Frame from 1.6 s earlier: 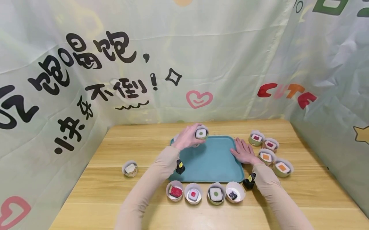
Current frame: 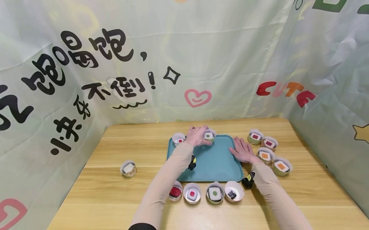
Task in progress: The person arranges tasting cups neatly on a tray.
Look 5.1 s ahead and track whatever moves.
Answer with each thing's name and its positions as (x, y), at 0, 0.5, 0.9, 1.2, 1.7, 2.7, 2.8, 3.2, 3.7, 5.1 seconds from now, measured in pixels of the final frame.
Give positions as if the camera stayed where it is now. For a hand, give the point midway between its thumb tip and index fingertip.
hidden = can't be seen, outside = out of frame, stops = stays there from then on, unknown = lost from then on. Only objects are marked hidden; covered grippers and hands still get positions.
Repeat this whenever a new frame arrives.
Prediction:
left hand: (213, 137) (214, 139) (213, 139) (212, 139) (213, 138) (212, 138) (211, 137) (210, 132) (204, 133) (161, 146)

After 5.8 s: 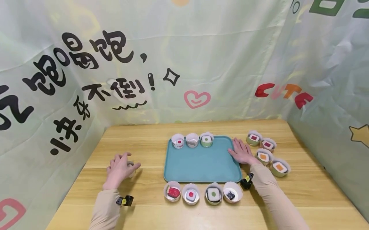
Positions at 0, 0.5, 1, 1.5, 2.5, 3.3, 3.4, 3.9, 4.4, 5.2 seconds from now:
paper cup with cream-centered sushi piece: (128, 169) (128, 169) (129, 168) (129, 168) (129, 166) (136, 162) (137, 161) (146, 157) (154, 154) (168, 152)
left hand: (138, 160) (138, 166) (138, 168) (136, 170) (133, 168) (140, 164) (142, 163) (152, 159) (161, 157) (176, 154)

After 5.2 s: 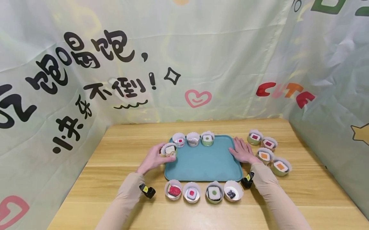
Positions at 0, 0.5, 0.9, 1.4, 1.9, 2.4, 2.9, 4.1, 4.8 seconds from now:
paper cup with cream-centered sushi piece: (169, 151) (180, 147) (187, 144) (197, 138) (206, 136) (216, 134) (220, 133) (222, 138) (222, 139)
left hand: (177, 153) (187, 150) (195, 147) (204, 140) (213, 138) (222, 135) (226, 134) (227, 139) (226, 139)

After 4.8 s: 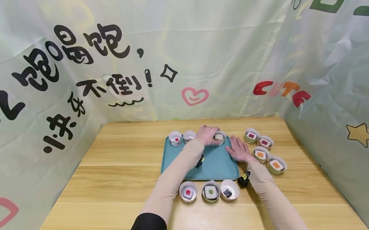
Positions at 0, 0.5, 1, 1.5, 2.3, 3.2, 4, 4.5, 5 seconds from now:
left hand: (223, 137) (224, 137) (224, 137) (224, 136) (220, 133) (189, 127) (169, 138) (169, 145) (169, 145)

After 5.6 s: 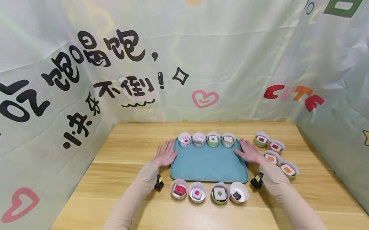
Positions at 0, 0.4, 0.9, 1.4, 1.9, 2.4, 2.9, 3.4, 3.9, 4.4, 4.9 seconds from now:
right hand: (241, 145) (244, 136) (252, 126) (259, 128) (262, 133) (261, 136) (262, 137) (261, 140) stops

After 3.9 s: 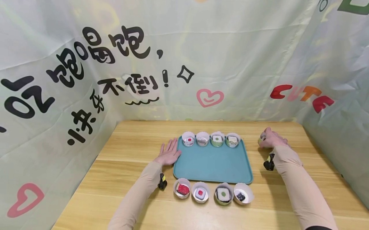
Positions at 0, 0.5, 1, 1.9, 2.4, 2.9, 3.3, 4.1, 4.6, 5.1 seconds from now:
green paper cup with dark-red-centered sushi piece: (264, 139) (264, 139) (263, 138) (261, 135) (256, 130) (249, 126) (239, 124) (212, 130) (200, 133) (191, 137)
right hand: (268, 141) (269, 141) (268, 142) (264, 135) (259, 131) (252, 127) (240, 125) (214, 131) (201, 136) (193, 139)

